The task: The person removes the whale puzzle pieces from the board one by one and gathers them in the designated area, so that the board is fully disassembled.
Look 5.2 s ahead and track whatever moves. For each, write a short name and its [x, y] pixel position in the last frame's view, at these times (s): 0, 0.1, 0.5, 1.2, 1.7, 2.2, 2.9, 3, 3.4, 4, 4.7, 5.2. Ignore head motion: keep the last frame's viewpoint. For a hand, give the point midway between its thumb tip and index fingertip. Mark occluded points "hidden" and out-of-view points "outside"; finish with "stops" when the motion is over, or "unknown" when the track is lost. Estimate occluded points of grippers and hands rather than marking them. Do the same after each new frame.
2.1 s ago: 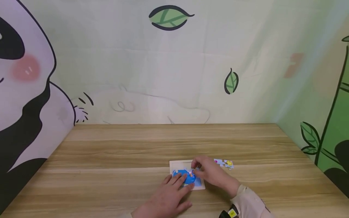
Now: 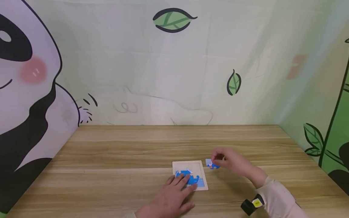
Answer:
whale tail puzzle piece: [214, 165] [215, 165] [224, 165] [232, 172] [234, 174] stops
right hand: [208, 157] [209, 157] [217, 158] [223, 162] [224, 165] [223, 165] [210, 159] [208, 159] [199, 161] [189, 164] [186, 166] [186, 166]

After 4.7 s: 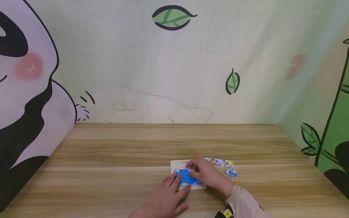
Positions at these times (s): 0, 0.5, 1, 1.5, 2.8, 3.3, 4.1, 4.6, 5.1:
blue whale body puzzle piece: [185, 173] [185, 173] [186, 173] [187, 172] [203, 164] [211, 166] [221, 172] stops
right hand: [184, 165] [185, 165] [185, 164] [184, 162] [198, 153] [205, 154] [214, 159] [215, 162] [214, 163]

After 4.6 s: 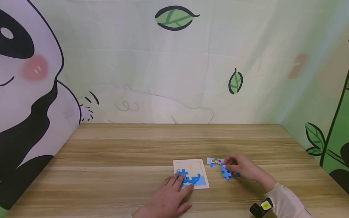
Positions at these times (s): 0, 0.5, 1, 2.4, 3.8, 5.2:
left hand: [190, 188] [190, 188] [190, 188] [195, 193] stops
right hand: [218, 161] [217, 162] [216, 163] [198, 158] [181, 165] [181, 164]

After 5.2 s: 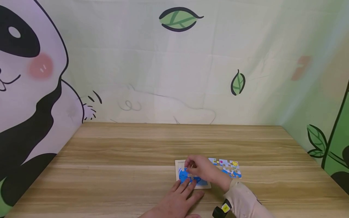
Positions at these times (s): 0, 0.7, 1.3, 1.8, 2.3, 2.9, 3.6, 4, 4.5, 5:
whale head puzzle piece: [183, 173] [188, 168] [200, 164] [208, 164] [212, 169] [215, 173] [214, 174] [214, 174] [214, 175] hidden
left hand: [198, 195] [198, 193] [194, 189] stops
right hand: [183, 164] [188, 160] [199, 157] [206, 156] [209, 160] [211, 162] [210, 164] [210, 164] [205, 162] [201, 166]

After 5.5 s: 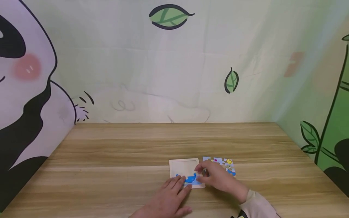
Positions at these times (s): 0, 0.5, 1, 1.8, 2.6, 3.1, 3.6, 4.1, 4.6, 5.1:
light blue corner puzzle piece: [196, 180] [196, 180] [197, 180] [197, 179] [197, 180] [200, 177] [209, 173] [218, 171] [228, 175] [236, 181]
right hand: [192, 169] [192, 172] [192, 172] [191, 174] [193, 169] [195, 166] [202, 161] [211, 160] [219, 163] [227, 168]

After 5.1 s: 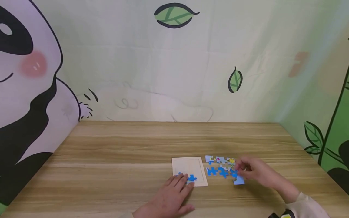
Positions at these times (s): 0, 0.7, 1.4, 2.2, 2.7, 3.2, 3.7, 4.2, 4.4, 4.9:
right hand: [229, 167] [228, 171] [226, 170] [209, 164] [199, 166] [192, 168] [190, 172] stops

